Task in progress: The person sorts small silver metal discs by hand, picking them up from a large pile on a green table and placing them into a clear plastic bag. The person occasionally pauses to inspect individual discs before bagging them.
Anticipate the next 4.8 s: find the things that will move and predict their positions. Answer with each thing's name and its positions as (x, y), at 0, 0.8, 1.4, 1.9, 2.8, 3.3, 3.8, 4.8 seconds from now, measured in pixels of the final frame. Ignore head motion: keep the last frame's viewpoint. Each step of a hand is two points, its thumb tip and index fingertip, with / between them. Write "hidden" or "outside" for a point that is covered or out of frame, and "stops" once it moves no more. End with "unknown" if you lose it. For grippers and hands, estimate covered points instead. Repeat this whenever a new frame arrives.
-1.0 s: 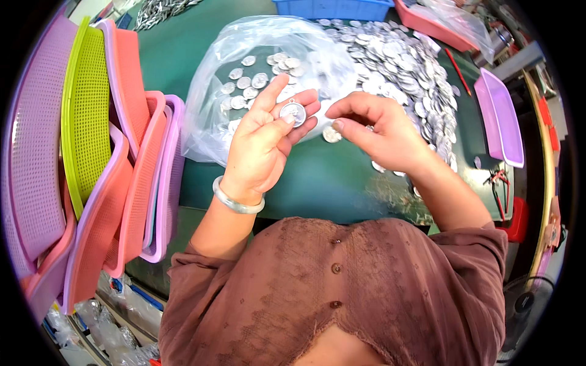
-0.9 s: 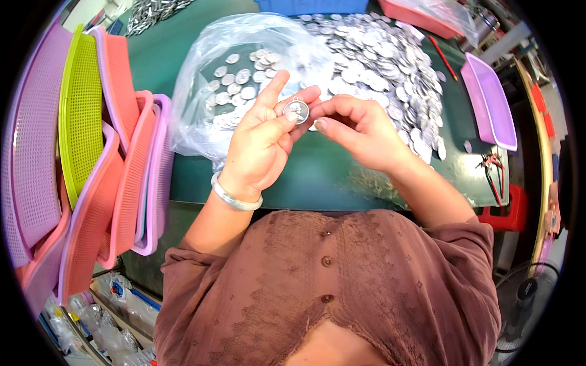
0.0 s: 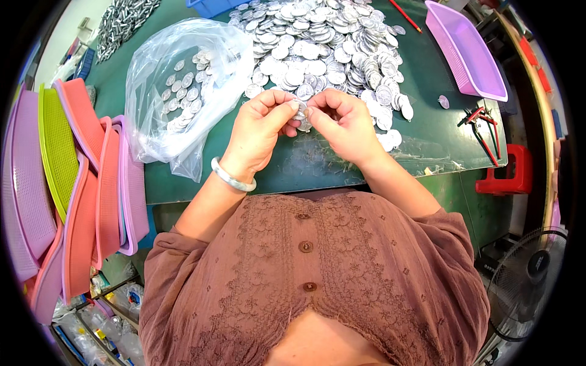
left hand: (293, 103)/(298, 102) (293, 108)/(299, 108) (295, 110)/(299, 118) (287, 105)/(293, 109) (290, 106)/(295, 106) (292, 107)/(298, 104) (292, 105)/(292, 104) (295, 110)/(295, 108)

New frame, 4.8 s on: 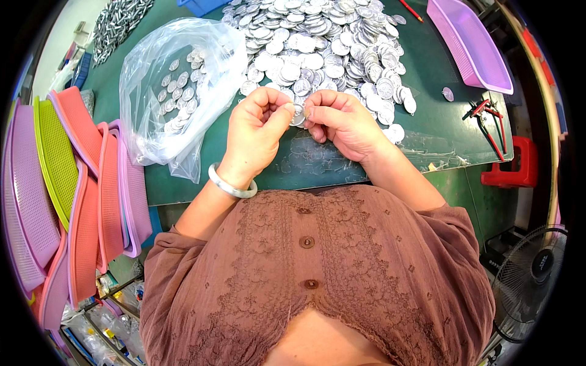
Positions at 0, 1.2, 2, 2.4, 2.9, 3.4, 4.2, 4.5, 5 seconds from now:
silver metal disc: (297, 114) (300, 116) (293, 106) (294, 106) (294, 108) (293, 106) (288, 116) (317, 108) (375, 125)
left hand: (291, 107)/(291, 105) (293, 110)/(293, 109) (279, 105)/(283, 103) (279, 105)/(282, 103) (280, 106)/(283, 106) (280, 105)/(282, 102) (279, 114)/(282, 110) (310, 108)/(317, 94) (368, 126)/(375, 116)
right hand: (310, 112)/(308, 113) (313, 113)/(311, 111) (311, 111)/(306, 110) (310, 111)/(305, 111) (311, 111)/(306, 112) (308, 112)/(306, 108) (441, 93)/(440, 84) (446, 101)/(446, 95) (389, 136)/(387, 129)

